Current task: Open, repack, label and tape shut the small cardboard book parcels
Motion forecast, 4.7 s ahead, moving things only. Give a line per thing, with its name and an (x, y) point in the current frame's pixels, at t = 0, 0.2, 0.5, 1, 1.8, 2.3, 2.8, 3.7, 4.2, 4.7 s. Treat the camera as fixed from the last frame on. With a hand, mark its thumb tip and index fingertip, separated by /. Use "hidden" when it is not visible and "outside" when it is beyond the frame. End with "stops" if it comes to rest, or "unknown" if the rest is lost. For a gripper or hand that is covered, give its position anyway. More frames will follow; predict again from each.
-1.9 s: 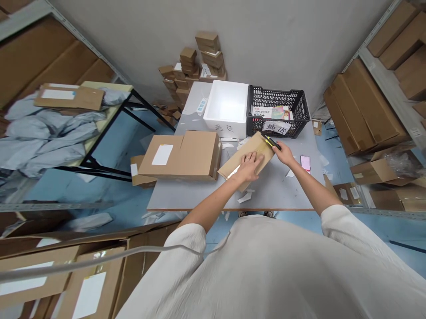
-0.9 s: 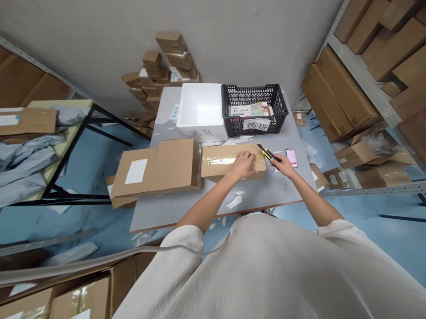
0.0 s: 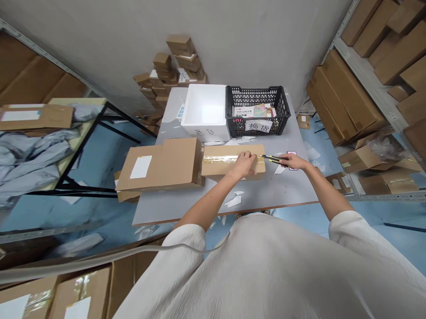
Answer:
black and yellow utility knife: (275, 159) (275, 160) (276, 163) (277, 166) (278, 160) (275, 164) (275, 163) (276, 161) (276, 160) (284, 156)
left hand: (254, 173)/(256, 159) (254, 173)/(256, 159) (254, 173)/(256, 159) (254, 173)/(257, 158) (253, 156)/(254, 150) (254, 158)/(255, 147) stops
right hand: (277, 163)/(279, 165) (276, 164)/(278, 166) (276, 166)/(278, 168) (276, 169)/(278, 171) (281, 162)/(279, 164) (277, 167)/(275, 162) (277, 168)/(274, 161) (277, 165)/(276, 159) (276, 164)/(276, 158) (286, 162)/(285, 154)

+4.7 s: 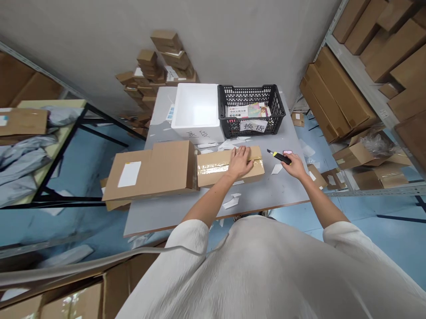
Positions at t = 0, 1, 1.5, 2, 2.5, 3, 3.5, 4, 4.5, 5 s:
black and yellow utility knife: (280, 157) (283, 181) (282, 183) (282, 186) stops
left hand: (252, 160)/(249, 148) (236, 173)/(237, 162) (233, 172)/(236, 164) (223, 173)/(218, 162) (217, 173)/(201, 160) (216, 175)/(214, 168) (217, 176)/(212, 165) (211, 188)/(214, 189) (223, 195)/(228, 178) (216, 191)/(203, 171)
right hand: (282, 162)/(281, 154) (281, 186)/(283, 183) (274, 173)/(275, 169) (256, 163)/(257, 153) (258, 161)/(261, 148) (254, 149)/(256, 136) (253, 143)/(254, 141) (251, 149)/(253, 142) (243, 156)/(250, 142) (254, 149)/(256, 140)

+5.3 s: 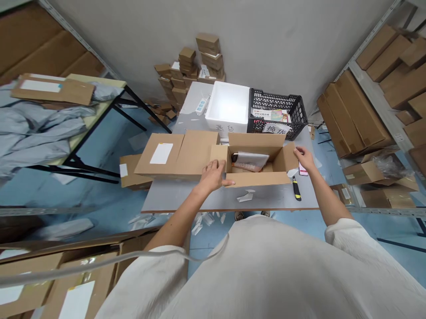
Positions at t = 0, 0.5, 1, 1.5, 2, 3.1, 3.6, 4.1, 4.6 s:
small cardboard box with yellowish tape: (256, 160) (256, 162) (258, 163) (259, 166) (259, 165) (254, 158) (254, 154) stops
black and orange book: (250, 161) (250, 161) (245, 161) (247, 160) (248, 163) (326, 131) (307, 165) (284, 183) (284, 185)
white foam sleeve: (252, 161) (252, 161) (246, 160) (248, 161) (251, 164) (321, 138) (306, 168) (284, 185) (284, 186)
left hand: (235, 181)/(226, 162) (235, 186)/(230, 173) (236, 186)/(227, 166) (238, 188)/(229, 168) (237, 187)/(230, 168) (230, 178)/(234, 172) (234, 166)/(237, 164) (230, 169)/(229, 154) (234, 168)/(223, 147)
right hand: (293, 148)/(293, 148) (294, 152)/(295, 147) (249, 163)/(249, 160) (250, 161)/(249, 159) (246, 166)/(246, 162) (340, 137)/(338, 136) (319, 163)/(318, 164) (293, 180)/(292, 182) (287, 168)/(290, 154)

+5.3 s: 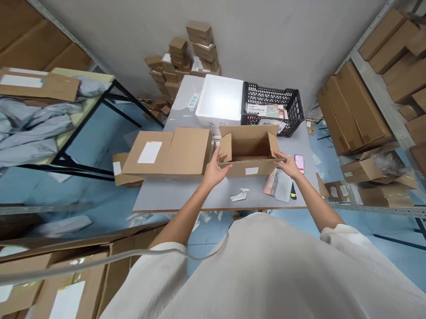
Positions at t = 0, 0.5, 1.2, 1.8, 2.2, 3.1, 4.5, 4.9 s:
small cardboard box with yellowish tape: (249, 152) (246, 147) (242, 139) stops
black and orange book: (278, 184) (278, 184) (278, 184) (279, 183) (278, 184) (279, 183) (262, 182) (263, 183)
white foam sleeve: (279, 186) (279, 186) (279, 186) (280, 185) (278, 185) (279, 185) (245, 185) (245, 188)
left hand: (231, 165)/(220, 145) (226, 155)/(222, 139) (225, 152)/(221, 132) (265, 176)/(271, 171) (267, 191)/(270, 187) (272, 194)/(273, 190) (236, 182)/(236, 179) (236, 188)/(239, 185)
right hand: (273, 162)/(272, 153) (271, 156)/(269, 150) (270, 151)/(272, 140) (290, 172)/(289, 166) (286, 191)/(288, 187) (291, 185)/(289, 188) (266, 194)/(263, 187) (256, 189)/(258, 184)

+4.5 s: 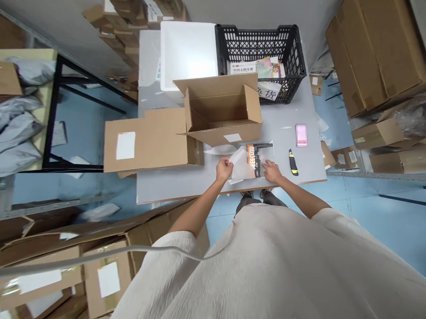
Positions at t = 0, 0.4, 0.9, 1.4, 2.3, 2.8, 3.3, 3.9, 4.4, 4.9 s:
black and orange book: (260, 160) (261, 161) (261, 160) (266, 158) (273, 159) (277, 159) (275, 162) stops
white foam sleeve: (242, 165) (241, 168) (241, 167) (247, 165) (242, 161) (241, 165) (216, 133) (199, 83) (206, 86) (223, 113)
left hand: (230, 164)/(230, 161) (231, 170)/(235, 166) (235, 169)/(238, 168) (242, 169)/(240, 163) (222, 161)/(224, 161) (220, 165)/(220, 168) (200, 134)/(198, 132) (206, 91)/(201, 90) (208, 93)/(206, 90) (212, 117)/(215, 106)
right hand: (265, 172)/(261, 165) (254, 168)/(256, 162) (249, 169)/(256, 160) (261, 163)/(261, 160) unknown

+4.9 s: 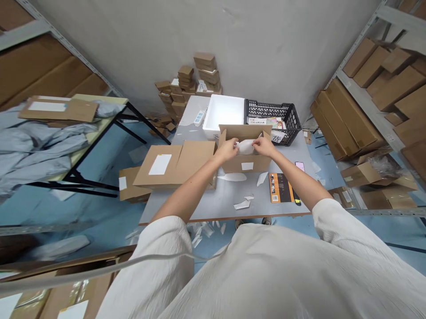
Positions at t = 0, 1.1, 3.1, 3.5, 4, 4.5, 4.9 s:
left hand: (238, 149)/(240, 142) (221, 155)/(224, 154) unknown
right hand: (252, 146)/(250, 147) (274, 160)/(271, 150) (283, 189)/(283, 187) (284, 188)/(286, 186) (281, 185)/(283, 184) (284, 181)/(285, 177) (285, 190)/(284, 191)

